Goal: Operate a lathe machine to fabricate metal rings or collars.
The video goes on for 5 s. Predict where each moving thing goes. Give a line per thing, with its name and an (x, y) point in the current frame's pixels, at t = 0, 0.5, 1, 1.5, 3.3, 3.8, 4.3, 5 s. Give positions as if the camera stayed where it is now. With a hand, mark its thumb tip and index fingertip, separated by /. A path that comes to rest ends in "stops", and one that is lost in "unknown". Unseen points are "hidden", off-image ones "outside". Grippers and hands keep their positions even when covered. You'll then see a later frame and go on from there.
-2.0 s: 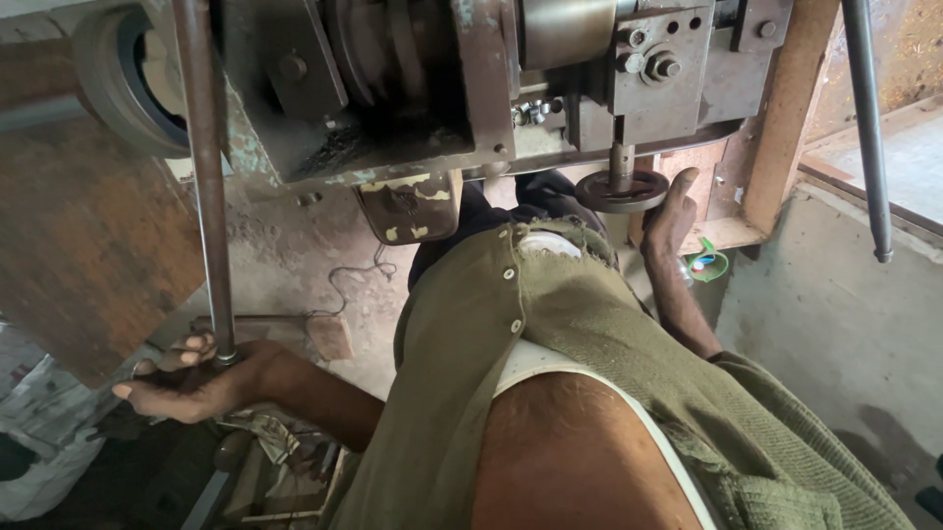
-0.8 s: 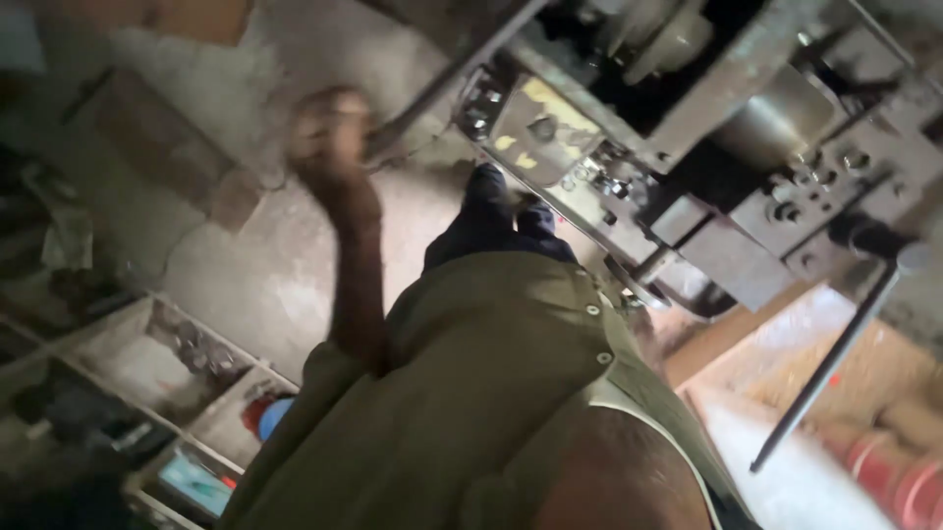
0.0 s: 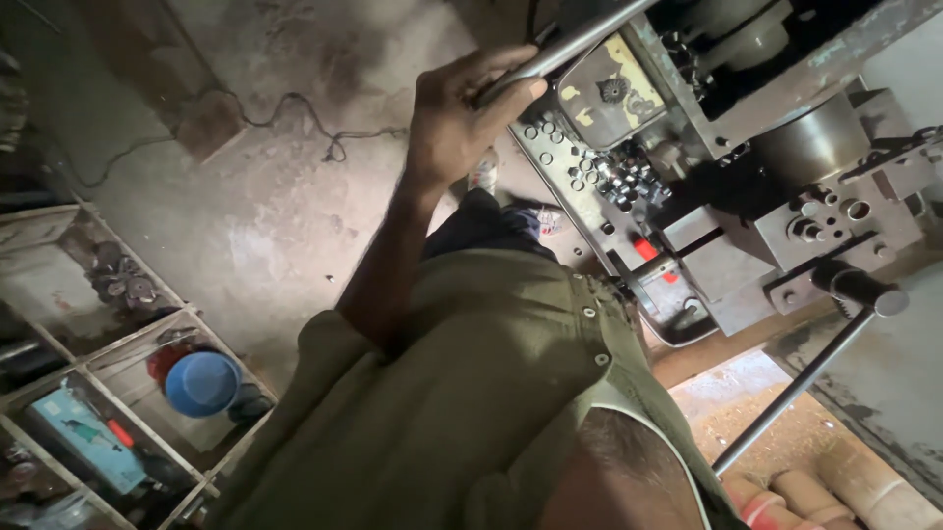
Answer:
long steel collet lever with knob end: (582, 40) (669, 45) (558, 38) outside hidden outside outside outside
left hand: (533, 94)/(528, 55) (602, 105)/(601, 60) (553, 74)/(576, 8) (496, 110)/(501, 71) unknown
right hand: (619, 299)/(608, 289) (604, 266)/(595, 256) (602, 262)/(594, 253) (607, 294)/(604, 289) unknown

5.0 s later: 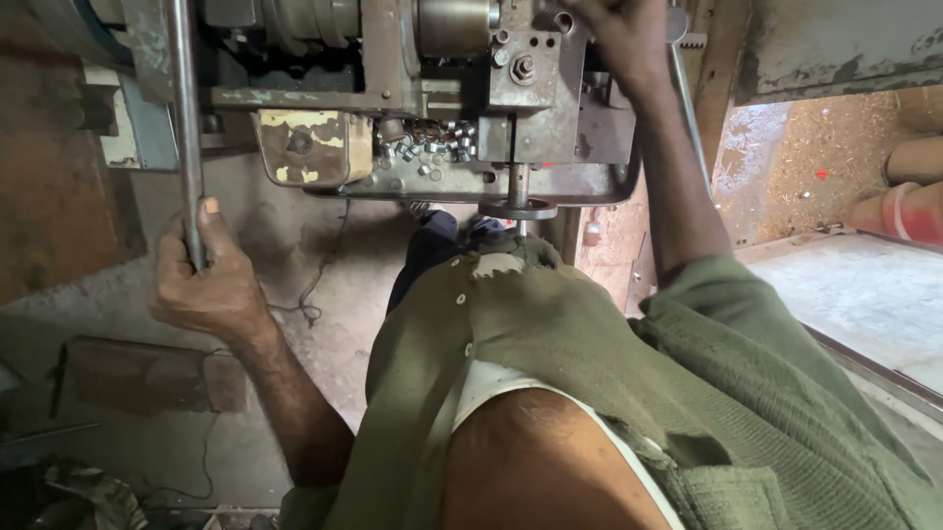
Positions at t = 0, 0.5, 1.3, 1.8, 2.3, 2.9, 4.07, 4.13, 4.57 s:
long steel collet lever with knob end: (186, 110) (171, 90) (175, 124) (167, 128) (168, 126) (169, 127) (176, 134) (175, 136) (189, 149)
small shiny metal ring: (563, 22) (655, 92) (601, 121) (599, 115) (606, 124) (571, 134) (544, 115) (541, 113) (538, 129)
right hand: (564, 4)/outside (692, 94)/(654, 116) (584, 149)/(605, 143) (577, 134)/(618, 94) (578, 134)/(684, 84) (555, 160)/(571, 143) (534, 117)/(551, 106) (536, 112)/(553, 99) (584, 76)/(579, 61)

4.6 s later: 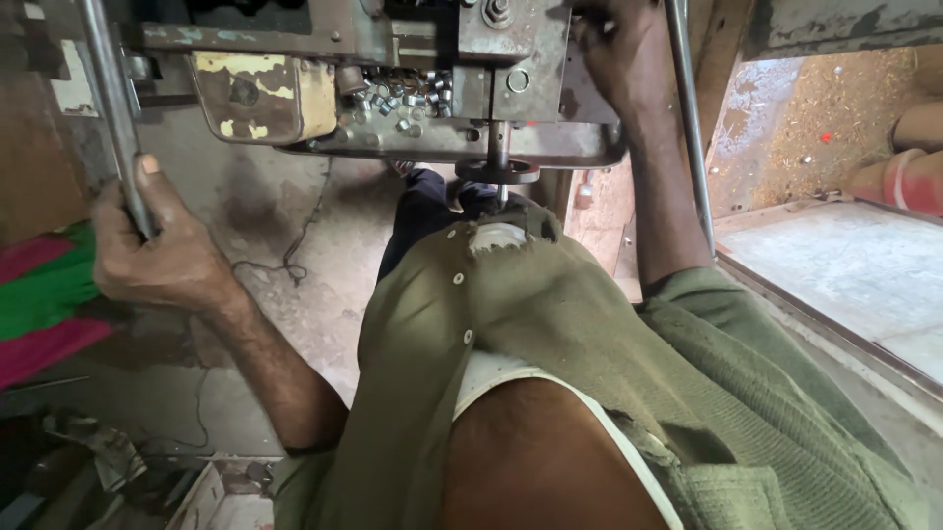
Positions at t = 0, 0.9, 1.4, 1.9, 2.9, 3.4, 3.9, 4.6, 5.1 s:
long steel collet lever with knob end: (113, 96) (104, 91) (106, 90) (110, 114) (127, 127) (139, 140) (152, 162) (164, 230) (164, 230)
small shiny metal ring: hidden (633, 29) (626, 81) (582, 77) (528, 73) hidden hidden hidden hidden
left hand: (144, 164)/(127, 180) (147, 179)/(132, 194) (148, 177)/(140, 199) (148, 178)/(140, 201) (151, 187)/(139, 207) (160, 194)/(141, 212) (168, 206)/(147, 219) (97, 406)/(50, 430) unknown
right hand: (574, 19)/(570, 1) (666, 27)/(634, 44) (659, 84)/(631, 103) (570, 83)/(570, 78) (538, 92)/(534, 69) unknown

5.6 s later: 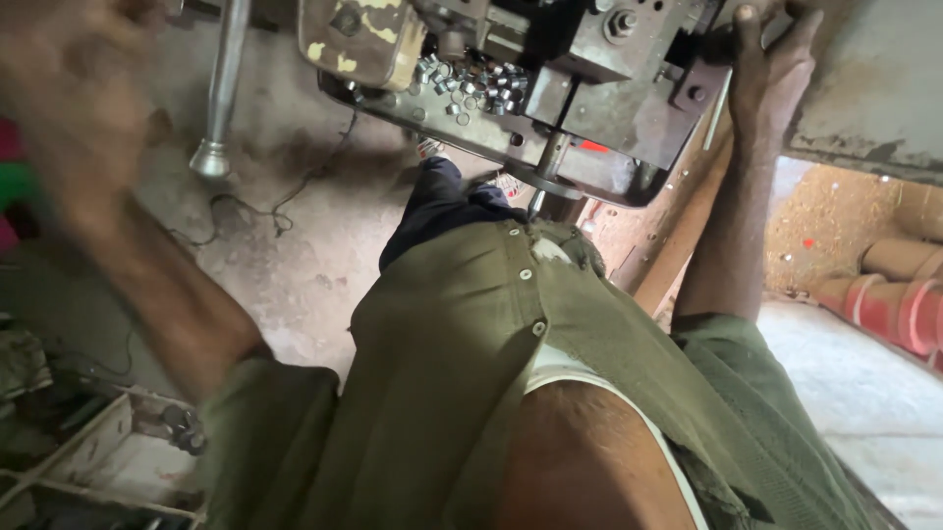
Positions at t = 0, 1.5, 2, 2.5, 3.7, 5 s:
long steel collet lever with knob end: (227, 71) outside outside outside outside outside
round metal handwheel: (544, 180) (544, 180) (544, 180) (544, 180) (562, 214) (565, 193)
left hand: (170, 68)/outside (81, 90)/(19, 61) (123, 91)/(18, 69) (121, 133)/outside (31, 67)/outside outside
right hand: (745, 11)/outside (764, 78)/(786, 89) (766, 69)/(824, 59) (690, 199)/(697, 208) (533, 236)/(535, 222) (612, 235)/(559, 239)

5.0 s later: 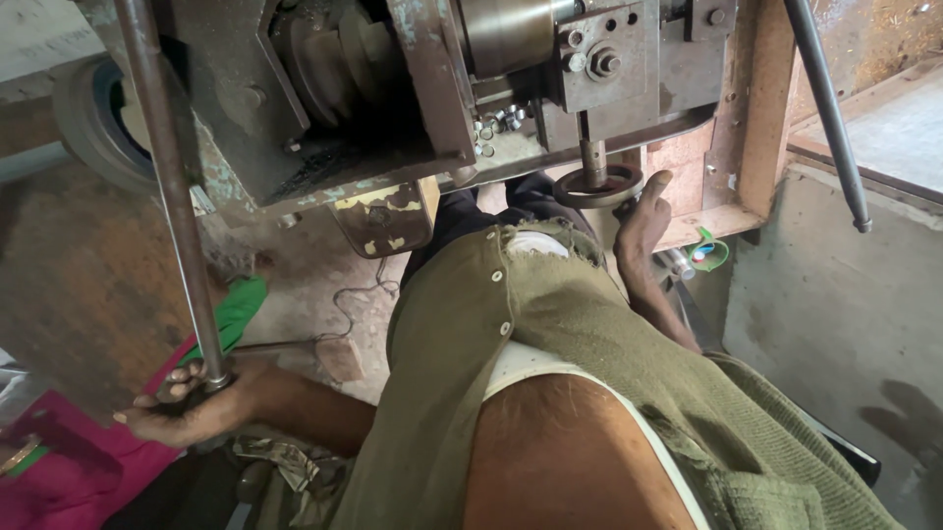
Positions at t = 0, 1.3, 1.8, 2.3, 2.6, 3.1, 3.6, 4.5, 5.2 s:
long steel collet lever with knob end: (172, 188) (185, 196) (204, 192) (182, 194) (183, 193) (183, 197) stops
left hand: (174, 385)/(124, 409) (177, 377)/(131, 407) (199, 373)/(159, 404) (163, 411)/(121, 410) (133, 422)/(129, 397) (131, 421)/(144, 388) (149, 424)/(138, 389) (179, 378)/(128, 415) (144, 428)/(133, 394)
right hand: (670, 175)/(619, 198) (603, 219)/(597, 216) (576, 196)/(577, 187) (576, 208)/(578, 189) (647, 181)/(612, 193) (674, 170)/(630, 206) (598, 191)/(592, 200) (560, 216)/(568, 197) (658, 176)/(618, 182)

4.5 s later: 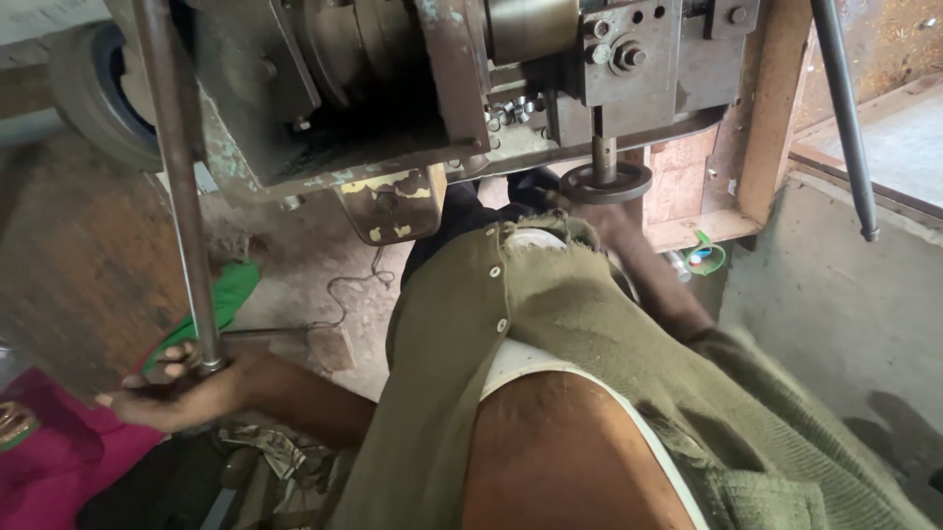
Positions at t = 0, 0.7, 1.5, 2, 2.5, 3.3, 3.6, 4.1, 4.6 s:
left hand: (168, 361)/(114, 398) (130, 412)/(118, 377) (156, 382)/(132, 389) (167, 375)/(118, 398) (168, 357)/(99, 404) (131, 399)/(116, 383) (158, 375)/(107, 403) (170, 364)/(110, 396) (144, 396)/(138, 385)
right hand: (561, 210)/(570, 191) (663, 172)/(622, 177) (585, 195)/(585, 194) (571, 203)/(563, 197) (580, 210)/(576, 198) (675, 171)/(624, 187) (679, 168)/(632, 199) (583, 195)/(584, 189) (570, 199)/(568, 188)

